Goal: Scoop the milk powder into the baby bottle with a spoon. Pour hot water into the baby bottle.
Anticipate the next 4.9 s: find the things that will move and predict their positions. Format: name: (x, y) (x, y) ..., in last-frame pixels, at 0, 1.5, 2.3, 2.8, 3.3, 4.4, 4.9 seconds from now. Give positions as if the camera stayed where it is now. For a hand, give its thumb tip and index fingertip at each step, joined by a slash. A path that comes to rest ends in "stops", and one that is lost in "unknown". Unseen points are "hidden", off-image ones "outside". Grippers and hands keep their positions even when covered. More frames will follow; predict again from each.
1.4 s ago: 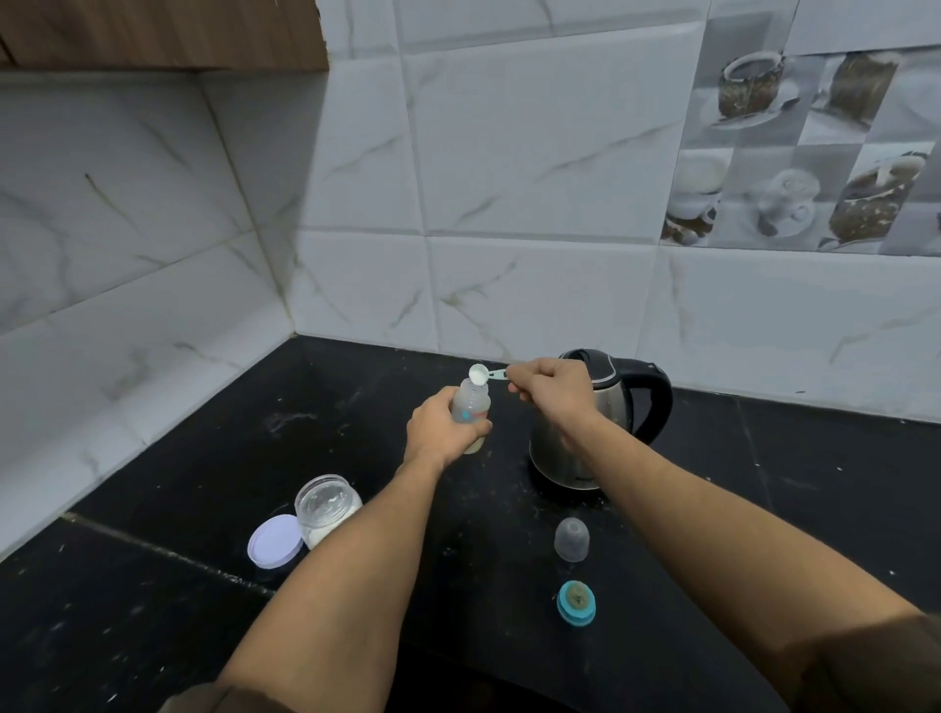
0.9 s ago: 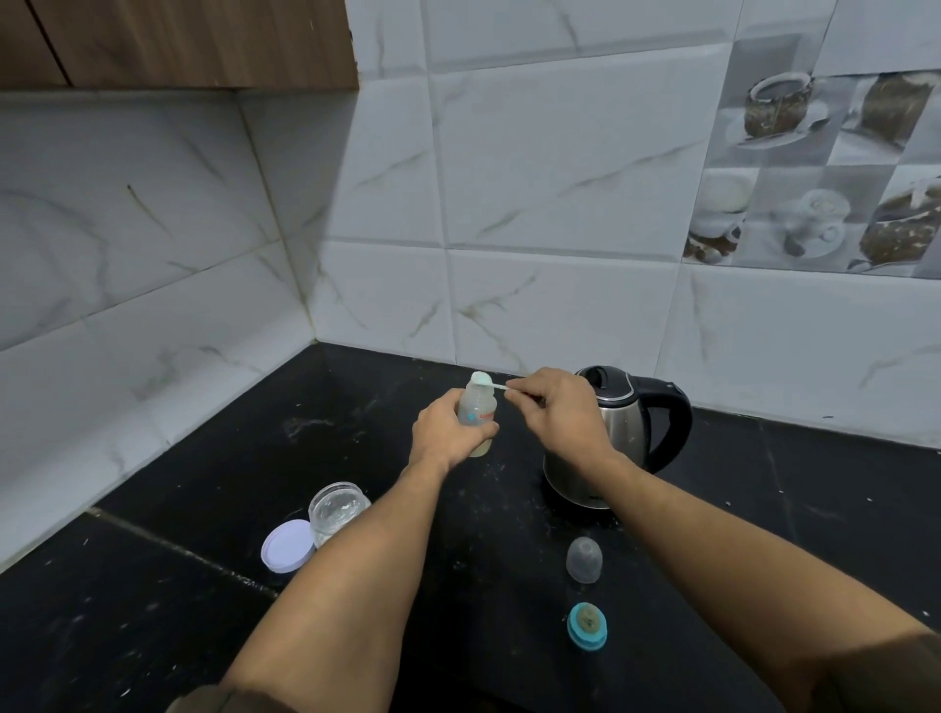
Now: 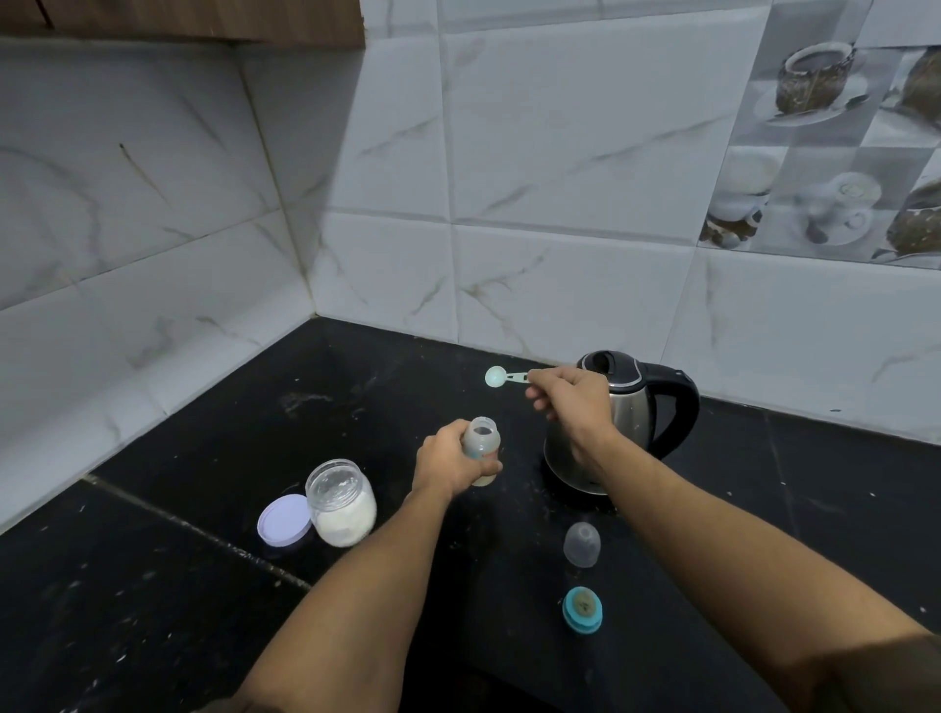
small light green measuring spoon: (504, 378) (363, 410) hidden hidden hidden hidden hidden
clear baby bottle: (481, 450) (482, 492) stops
left hand: (504, 468)/(482, 441) (287, 405)/(274, 379) (283, 431)/(262, 412) (287, 429)/(267, 412) (303, 396)/(290, 379) (559, 371)/(545, 388) (556, 359)/(548, 379)
right hand: (533, 377)/(530, 386) (386, 403)/(381, 414) (335, 482)/(345, 475) (345, 480)/(349, 477) (344, 427)/(345, 437) (641, 376)/(665, 380) (631, 376)/(657, 399)

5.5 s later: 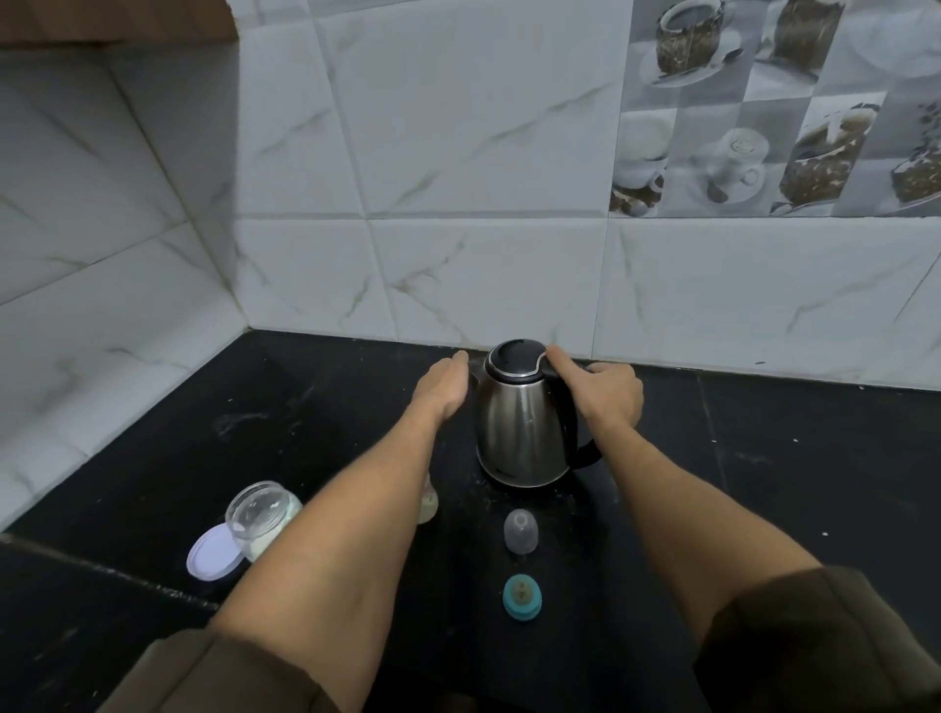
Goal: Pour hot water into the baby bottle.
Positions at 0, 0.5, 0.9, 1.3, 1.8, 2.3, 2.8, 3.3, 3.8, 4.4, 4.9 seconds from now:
clear baby bottle: (428, 503) (428, 503) (415, 492) (408, 439) (401, 393) (404, 388) (419, 392) (426, 396) (429, 398) stops
steel electric kettle with black handle: (526, 415) (506, 391) (500, 400) (502, 399) (501, 377) (503, 373) (513, 368) (518, 369) (521, 369) stops
left hand: (452, 358)/(461, 383) (445, 466)/(412, 430) (430, 514)/(411, 482) (424, 441)/(405, 428) (419, 399)/(403, 379) (419, 399)/(410, 373) (434, 404)/(424, 378) (439, 408)/(427, 381) (443, 412)/(432, 385) stops
right hand: (547, 344)/(584, 393) (523, 314)/(565, 355) (509, 321)/(551, 356) (504, 314)/(544, 349) (492, 288)/(538, 310) (476, 286)/(522, 299) (474, 282)/(521, 298) (473, 284)/(519, 301) (469, 284)/(518, 301) (465, 289)/(514, 303) (462, 288)/(514, 300)

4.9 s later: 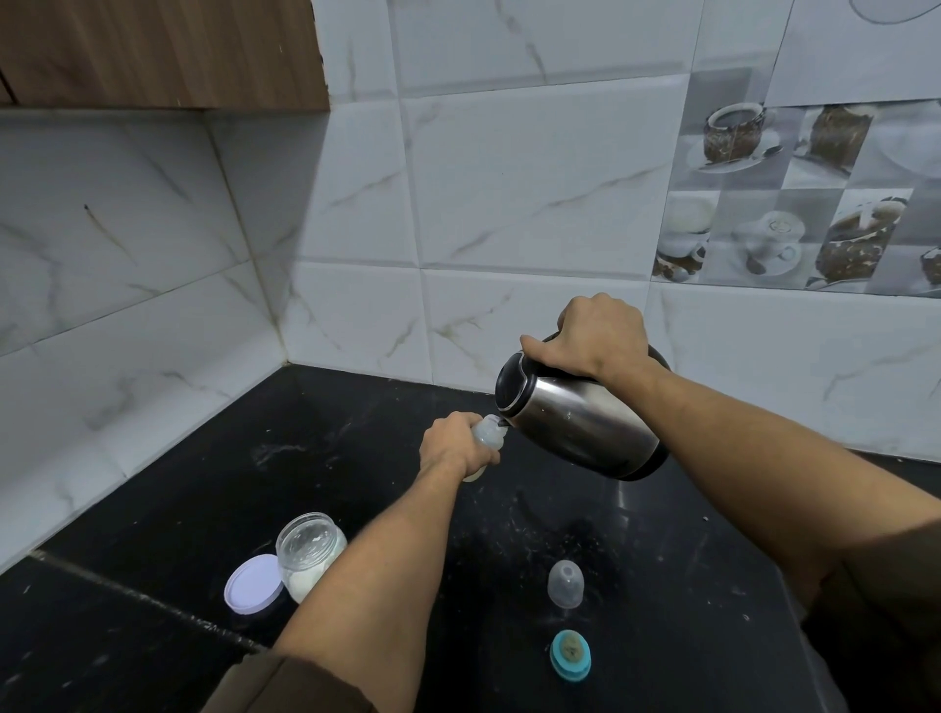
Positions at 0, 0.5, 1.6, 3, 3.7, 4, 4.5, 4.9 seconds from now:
steel electric kettle with black handle: (581, 415) (582, 416) (586, 417) (592, 414) (595, 414) stops

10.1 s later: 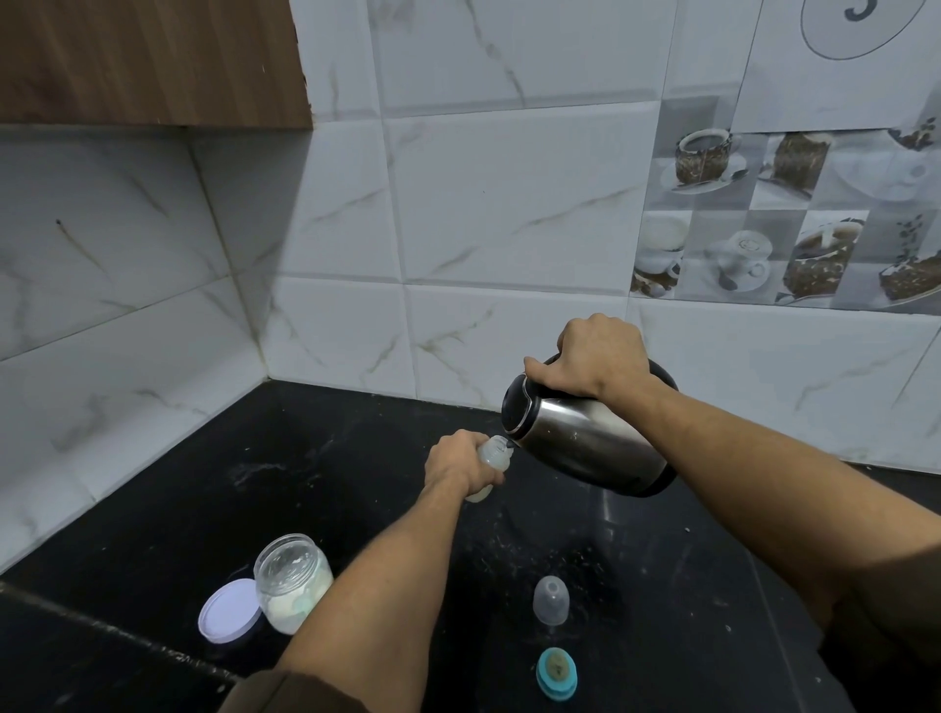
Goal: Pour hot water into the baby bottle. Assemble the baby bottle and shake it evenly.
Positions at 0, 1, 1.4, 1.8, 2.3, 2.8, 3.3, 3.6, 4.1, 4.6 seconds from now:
clear baby bottle: (491, 463) (510, 446) (514, 469) (515, 480) (506, 488) (476, 502) (453, 553) (453, 588) stops
steel electric kettle with black handle: (588, 432) (596, 442) (592, 466) (593, 485) (589, 487) stops
teal bottle ring with nipple: (556, 673) (556, 673) (556, 673) (556, 673) (556, 673) (556, 673) (556, 673) (552, 674) (495, 570) (446, 553)
left hand: (502, 480)/(493, 452) (528, 451)/(512, 433) (535, 474)/(518, 454) (535, 487)/(520, 462) (524, 494)/(507, 471) (494, 511)/(476, 484) (473, 560)/(458, 535) (476, 593)/(455, 561) (472, 593)/(452, 561) (466, 594)/(452, 567)
right hand: (530, 356)/(578, 369) (623, 367)/(655, 402) (637, 404)/(668, 443) (642, 425)/(663, 471) (643, 430)/(657, 475) (544, 475)/(552, 475) (556, 664)/(548, 625) (573, 700)/(550, 650) (494, 598)/(494, 562) (446, 572)/(437, 538)

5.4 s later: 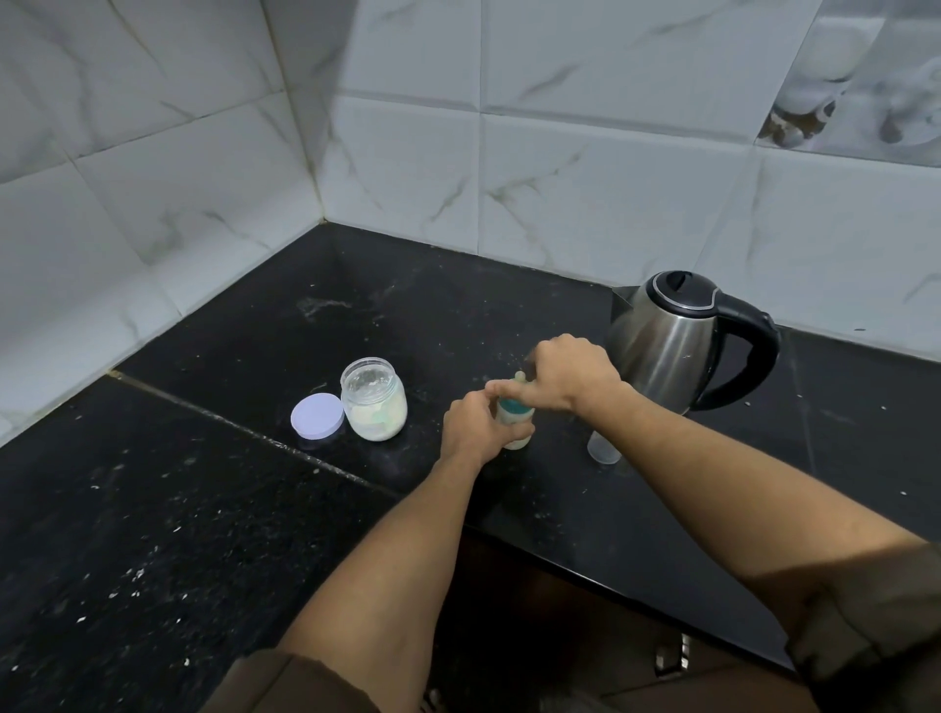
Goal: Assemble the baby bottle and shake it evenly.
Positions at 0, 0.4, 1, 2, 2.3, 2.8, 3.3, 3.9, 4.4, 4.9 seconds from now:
clear baby bottle: (513, 423) (514, 423) (514, 423) (514, 423) (515, 426) (515, 424) (516, 425) (537, 430) stops
teal bottle ring with nipple: (515, 400) (514, 397) (512, 390) (514, 392) (511, 389) (511, 392) (514, 388) (540, 398) stops
clear dome bottle cap: (603, 448) (603, 448) (603, 448) (603, 448) (603, 448) (603, 448) (603, 448) (603, 444) (574, 332) (542, 387)
left hand: (531, 426)/(508, 408) (533, 427)/(514, 404) (531, 427)/(514, 402) (532, 428)/(516, 409) (533, 429)/(515, 412) (531, 426)/(515, 409) (533, 427)/(514, 412) (570, 444)/(530, 399) (558, 429)/(530, 388) (555, 428)/(534, 402)
right hand: (493, 388)/(535, 383) (498, 392)/(543, 389) (503, 401)/(526, 378) (509, 411)/(516, 379) (507, 402)/(529, 384) (514, 404)/(524, 382) (506, 405)/(531, 385) (601, 441)/(601, 420) (568, 341)/(570, 318) (545, 397)/(533, 373)

